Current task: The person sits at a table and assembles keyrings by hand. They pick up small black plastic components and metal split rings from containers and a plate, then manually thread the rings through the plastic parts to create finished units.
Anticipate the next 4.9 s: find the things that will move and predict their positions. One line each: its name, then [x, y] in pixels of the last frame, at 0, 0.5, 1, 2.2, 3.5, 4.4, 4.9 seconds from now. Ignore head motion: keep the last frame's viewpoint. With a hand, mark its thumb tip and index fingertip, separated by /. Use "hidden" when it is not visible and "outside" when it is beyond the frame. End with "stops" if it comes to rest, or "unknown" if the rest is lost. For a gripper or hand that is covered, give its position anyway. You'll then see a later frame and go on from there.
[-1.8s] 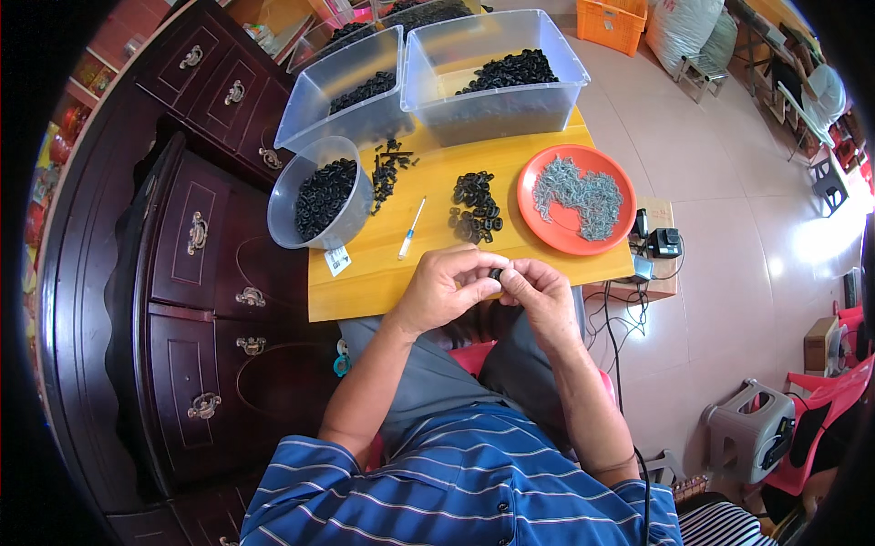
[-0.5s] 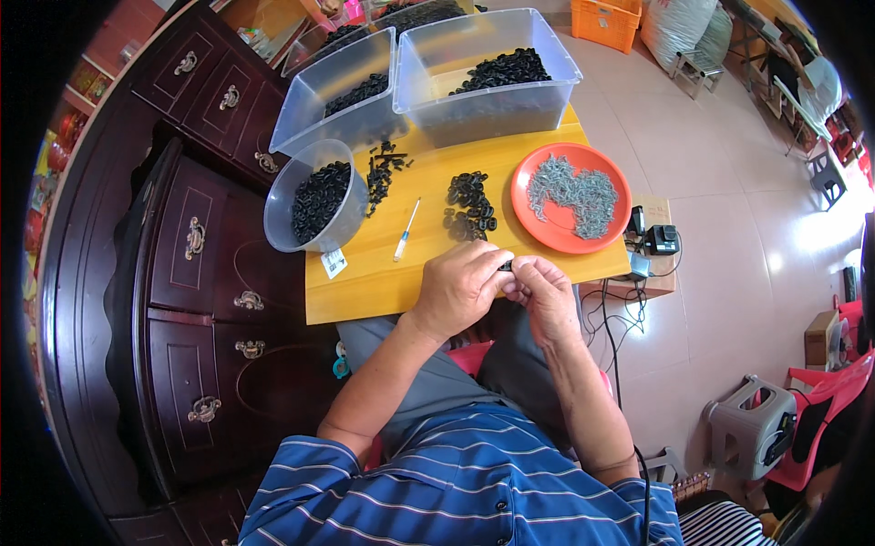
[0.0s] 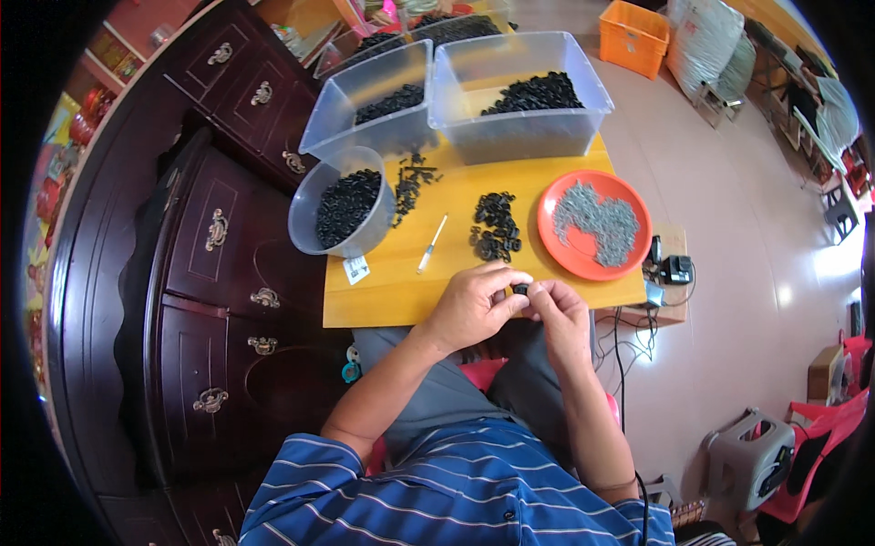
left hand: [521, 300]/[525, 284] [383, 144]/[374, 113] [484, 272]/[491, 255] [520, 278]/[521, 281] [568, 240]/[566, 236] [572, 231]/[568, 227] [568, 235]/[572, 228]
right hand: [534, 287]/[526, 295] [512, 305]/[512, 310] [509, 308]/[511, 309] [530, 285]/[533, 281] stops

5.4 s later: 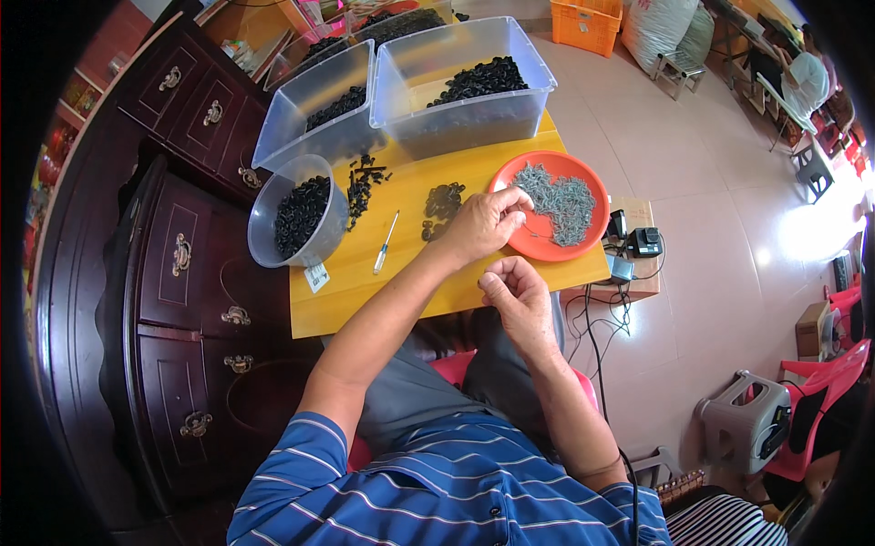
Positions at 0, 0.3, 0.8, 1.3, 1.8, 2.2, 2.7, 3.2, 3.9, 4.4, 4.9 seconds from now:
small black plastic base: hidden hidden hidden hidden hidden hidden hidden hidden [496, 282] [509, 278] [541, 260]
tiny metal wire piece: hidden [504, 220] [468, 283] [465, 295] [461, 308] [462, 301] [464, 292] hidden hidden hidden hidden
left hand: [522, 218]/[526, 208] [500, 232]/[505, 218] [463, 288]/[467, 268] [465, 308]/[473, 288] [452, 303]/[454, 286] [460, 301]/[461, 296] [457, 295]/[456, 291] [459, 294]/[461, 294] [454, 299]/[454, 292] [471, 292]/[470, 282] [486, 276]/[485, 269]
right hand: [486, 275]/[488, 274] [492, 271]/[493, 264] [476, 287]/[475, 287] [471, 299]/[470, 305] [471, 295]/[469, 303] [473, 291]/[470, 299] [472, 290]/[469, 294] [473, 292]/[473, 298] [504, 267]/[500, 270] [525, 257]/[520, 260] [555, 249]/[553, 250]

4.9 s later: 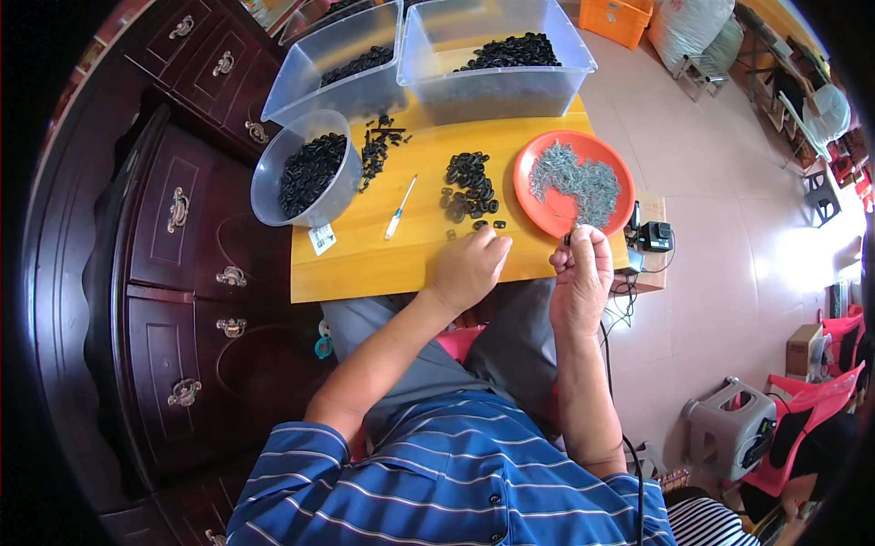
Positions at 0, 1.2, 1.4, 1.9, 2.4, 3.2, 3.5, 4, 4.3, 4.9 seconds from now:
small black plastic base: [566, 240] [497, 276] hidden hidden hidden hidden hidden hidden [492, 266] [496, 260]
left hand: [503, 251]/[503, 244] [474, 268]/[475, 254] [478, 270]/[480, 258] [478, 266]/[476, 268] [472, 268]/[473, 274] [474, 272]/[477, 269] [471, 251]/[468, 250] [473, 211]/[467, 213] [465, 215]/[465, 207] [484, 240]/[482, 226]
right hand: [582, 232]/[579, 232] [504, 260]/[500, 264] [492, 270]/[491, 274] [491, 272]/[492, 273] [491, 270]/[492, 273] [490, 271]/[489, 273] [491, 267]/[491, 270] [497, 265]/[496, 262] [499, 264]/[497, 259] [503, 259]/[500, 248]

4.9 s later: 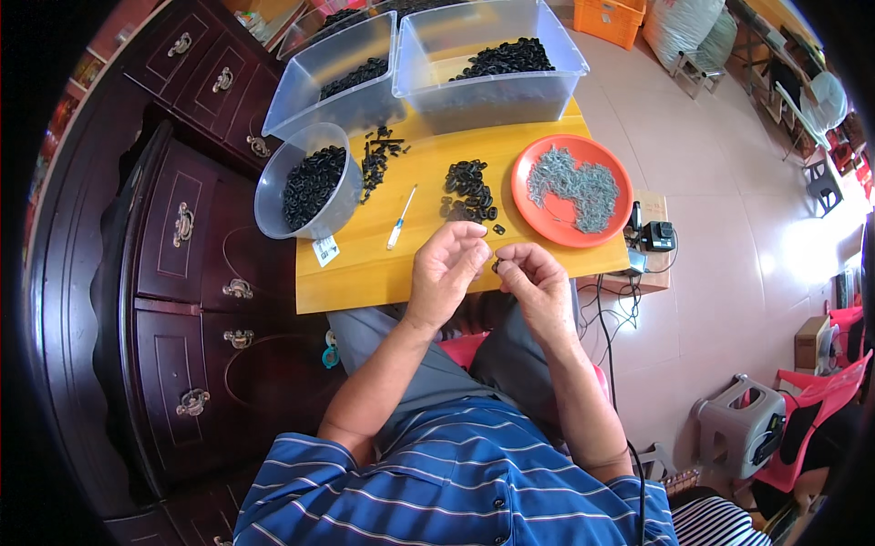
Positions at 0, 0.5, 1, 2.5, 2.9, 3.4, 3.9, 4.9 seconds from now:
black oval plastic cover: [492, 213] [492, 213] [492, 213] [492, 213] [492, 213] [493, 208] [477, 236] [496, 257]
left hand: [483, 247]/[481, 233] [491, 249]/[483, 228] [494, 250]/[485, 228] [485, 238]/[486, 226] [488, 212]/[491, 201] [492, 212]/[492, 204] [474, 237]/[480, 224] [490, 260]/[498, 245]
right hand: [503, 265]/[499, 255] [503, 263]/[504, 256] [506, 263]/[508, 257] [511, 260]/[521, 255] [512, 259]/[522, 254] [512, 258]/[520, 253] [514, 257]/[515, 248] [508, 260]/[507, 252]

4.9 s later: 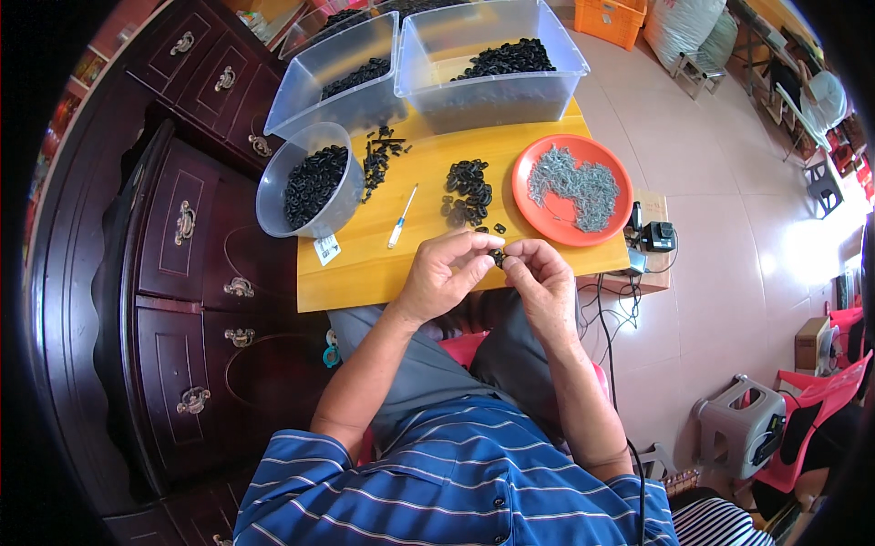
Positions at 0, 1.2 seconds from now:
left hand: [490, 259]/[499, 243] [504, 272]/[505, 243]

